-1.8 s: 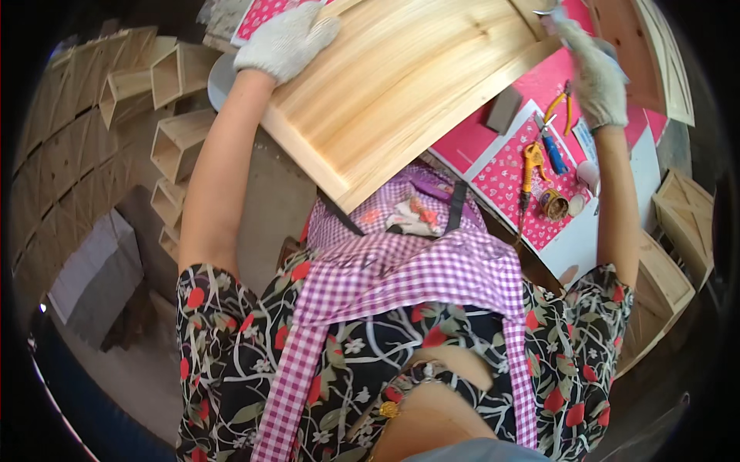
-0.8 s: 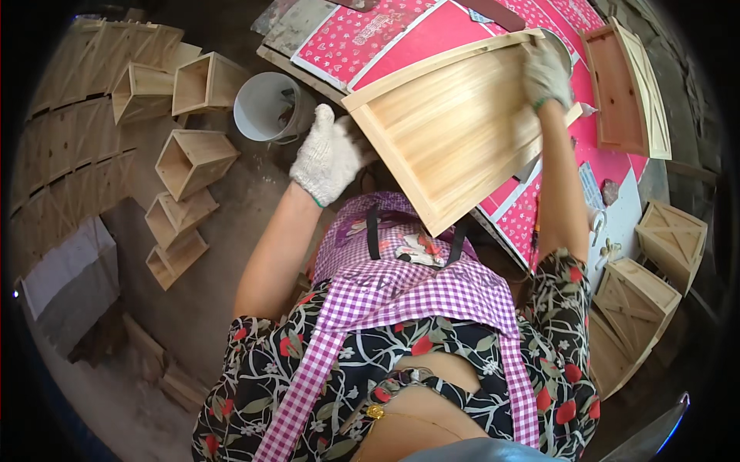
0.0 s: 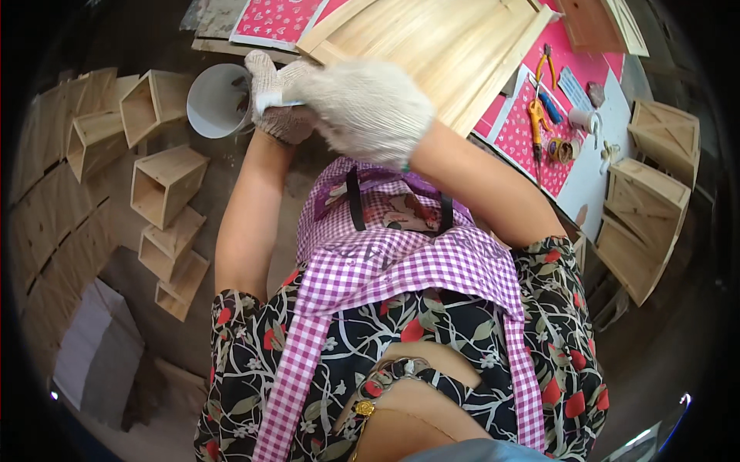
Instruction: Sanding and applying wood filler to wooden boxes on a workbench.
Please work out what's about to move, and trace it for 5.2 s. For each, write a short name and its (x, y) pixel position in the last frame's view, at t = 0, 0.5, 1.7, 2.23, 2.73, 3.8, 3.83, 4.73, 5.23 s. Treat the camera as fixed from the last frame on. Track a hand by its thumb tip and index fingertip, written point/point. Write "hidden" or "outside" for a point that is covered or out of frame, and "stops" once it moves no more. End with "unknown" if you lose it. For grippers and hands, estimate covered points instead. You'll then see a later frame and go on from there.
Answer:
wooden box with X-braced side: (439, 52) (424, 71) (411, 32) (407, 34) (354, 83) (456, 87) (456, 87) (456, 83) (460, 81)
sandpaper piece with blue print: (277, 102) (428, 196) (516, 50) (528, 11) (500, 129) (526, 123) stops
white jar lid: (592, 122) (592, 122) (592, 122) (592, 122) (592, 122) (587, 140) (590, 141) (569, 170) (569, 170)
left hand: (256, 47)/(336, 39) (317, 24)/(332, 20) (295, 36)/(295, 41) (274, 26)/(281, 36) outside (458, 34)/(461, 8) stops
right hand: (315, 92)/(301, 78) (442, 216)/(445, 209) (521, 67)/(513, 52) (549, 9)/(541, 10) (540, 127)/(525, 125) (591, 150)/(588, 149) (594, 150)/(592, 149) (590, 152)/(587, 151) (583, 143)/(579, 141)

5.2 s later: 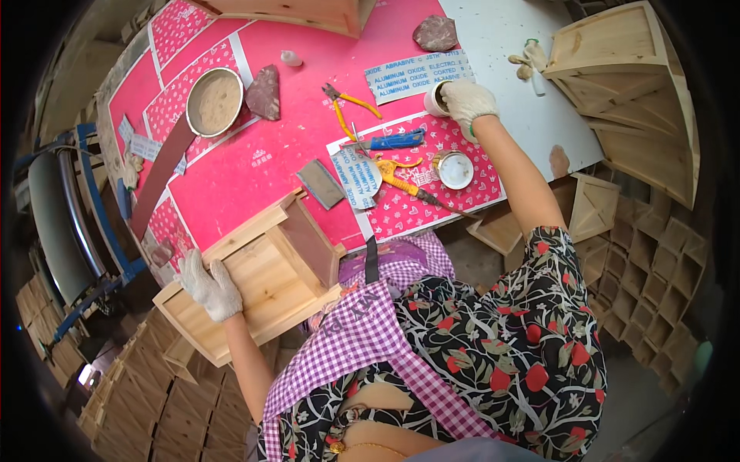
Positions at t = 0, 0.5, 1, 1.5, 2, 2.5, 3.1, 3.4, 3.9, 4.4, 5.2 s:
small metal putty knife: (457, 98) (456, 99) (421, 109) (304, 201) (295, 193) (295, 199) (294, 199) (291, 197) (291, 194) (298, 201) (286, 196)
left hand: (214, 262)/(196, 252) (212, 263)/(195, 252) (223, 250)/(202, 243) (230, 238)/(209, 231) (231, 233)/(209, 226) (229, 234)/(209, 228) (226, 235)/(207, 228) stops
right hand: (454, 101)/(453, 99) (462, 97)/(458, 94) (436, 116)/(427, 108) (334, 195)/(315, 189) (324, 188)/(301, 184) (323, 189)/(300, 190) (325, 189)/(299, 188) (321, 190)/(294, 190) (318, 191)/(297, 185) (326, 194)/(305, 189) (316, 191)/(295, 187)

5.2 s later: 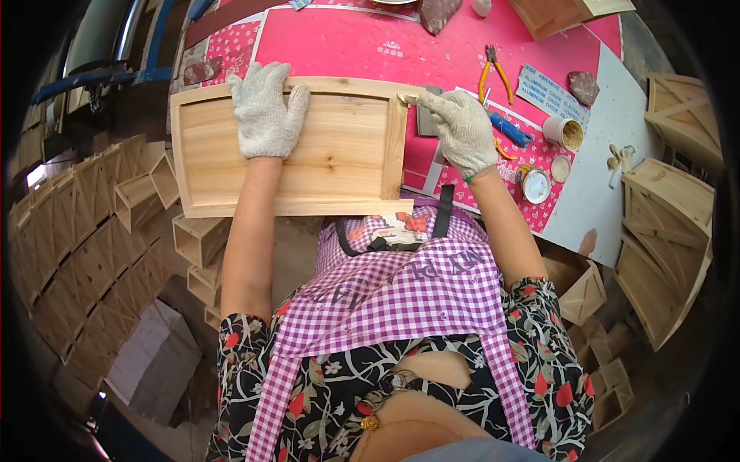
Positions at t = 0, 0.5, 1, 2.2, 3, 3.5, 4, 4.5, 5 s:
wooden box with X-braced side: (298, 148) (297, 149) (297, 148) (296, 147) (292, 148) (298, 145) (309, 143) (314, 142) (303, 146)
beige inner jar lid: (560, 169) (560, 169) (560, 169) (560, 169) (560, 169) (560, 169) (560, 169) (559, 168) (583, 149)
small metal putty knife: (409, 99) (398, 104) (399, 101) (442, 110) (421, 100) (476, 116) (540, 190) (566, 182) (598, 166)
left hand: (301, 88)/(287, 68) (301, 88)/(287, 68) (301, 87)/(286, 66) (406, 158)/(393, 106) (405, 154)/(367, 95) (411, 154)/(395, 91) (398, 166)/(413, 122) (393, 160)/(409, 120) (395, 167)/(412, 132)
right hand: (435, 118)/(422, 99) (426, 119)/(413, 101) (426, 117)/(413, 98) (454, 131)/(451, 110) (427, 119)/(418, 100) (474, 135)/(472, 116) (533, 182)/(540, 192) (555, 175)/(554, 185) (584, 160)/(578, 161)

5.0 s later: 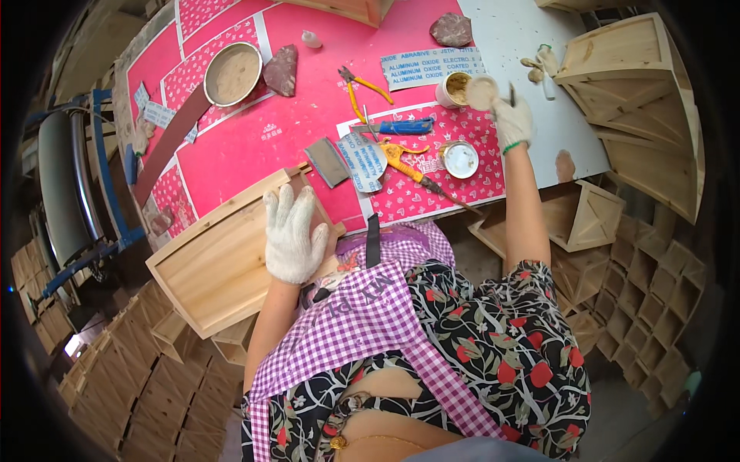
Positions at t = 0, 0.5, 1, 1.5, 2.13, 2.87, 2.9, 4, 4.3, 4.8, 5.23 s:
wooden box with X-braced side: (240, 252) (237, 253) (236, 252) (237, 253) (231, 257) (222, 263) (223, 262) (243, 255) (257, 241) (283, 194) (293, 163)
sandpaper piece with blue print: (363, 161) (363, 161) (363, 161) (363, 161) (363, 161) (344, 140) (328, 144) (289, 174) (220, 197) (252, 139) (187, 199)
beige inner jar lid: (482, 92) (466, 86) (464, 86) (508, 53) stops
small metal putty knife: (512, 95) (482, 85) (478, 83) (471, 88) (489, 75) (512, 57) stops
left hand: (319, 227)/(311, 194) (320, 223)/(310, 190) (319, 222)/(309, 190) (320, 222)/(310, 191) (321, 224)/(318, 208) (309, 237)/(284, 209) (308, 230)/(281, 201) (183, 254)/(161, 262) (196, 235)/(170, 243) (206, 189)/(215, 179) (214, 234)/(196, 211)
right hand: (497, 100)/(497, 103) (477, 88)/(486, 85) (479, 88)/(488, 84) (474, 93)/(483, 88) (434, 101)/(447, 79) (335, 120)/(329, 113) (319, 129)/(318, 119) (267, 178)/(277, 142) (203, 200)/(200, 172) (284, 158)/(252, 118) (204, 250)/(170, 237)

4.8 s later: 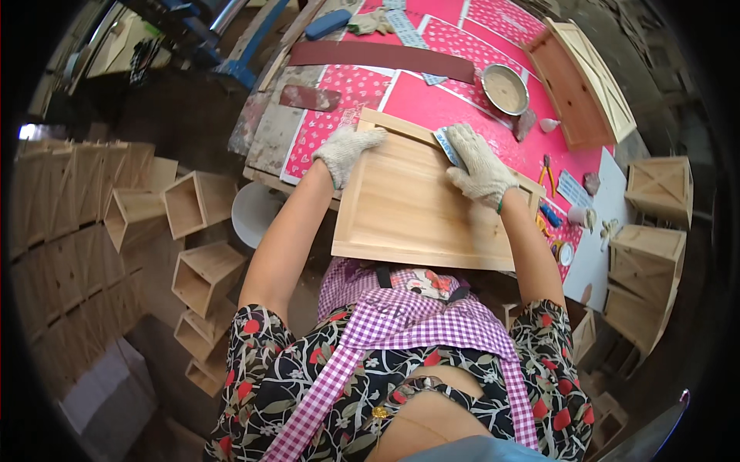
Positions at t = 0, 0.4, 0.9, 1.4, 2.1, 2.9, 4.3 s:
wooden box with X-braced side: (428, 196) (464, 185) (433, 193) (431, 192) (449, 190) (433, 204) (434, 203)
sandpaper piece with blue print: (451, 144) (413, 131) (503, 173) (532, 184) (431, 183) (505, 202) (454, 228)
left hand: (383, 136)/(382, 136) (374, 170)/(370, 142) (349, 193)/(338, 161) (344, 202)/(332, 172) (365, 218)/(356, 192) (357, 245)/(346, 216) (352, 242)/(346, 216)
right hand: (451, 175)/(453, 131) (385, 173)/(377, 134) (479, 187)/(479, 167) (512, 195)/(516, 171) (440, 214)/(444, 182) (503, 219)/(506, 201) (467, 241)/(455, 224)

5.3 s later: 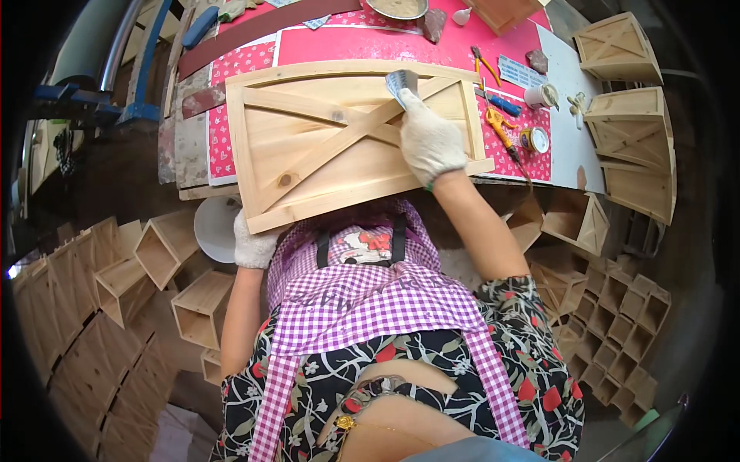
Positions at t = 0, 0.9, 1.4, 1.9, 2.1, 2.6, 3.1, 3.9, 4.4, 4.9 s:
wooden box with X-braced side: (356, 139) (357, 143) (357, 140) (355, 131) (348, 126) (348, 124) (359, 121) (360, 119) (345, 119) (348, 117)
sandpaper piece with blue print: (401, 85) (318, 161) (502, 75) (257, 114) (366, 82) (274, 93) (410, 61) (424, 66) (434, 71) (397, 75)
left hand: (288, 217)/(268, 194) (283, 220)/(265, 199) (265, 212)/(267, 195) (292, 220)/(276, 194) (300, 217)/(279, 190) (308, 210)/(288, 187) (323, 209)/(300, 185) (331, 206)/(307, 183) (328, 201)/(307, 180) (328, 199)/(307, 179)
right hand: (419, 114)/(413, 88) (352, 161)/(324, 145) (495, 92)/(481, 72) (291, 118)/(251, 119) (386, 85)/(364, 74) (304, 87)/(281, 77) (418, 73)/(416, 70) (431, 77)/(415, 58) (432, 107)/(417, 87) (396, 123)/(381, 100)

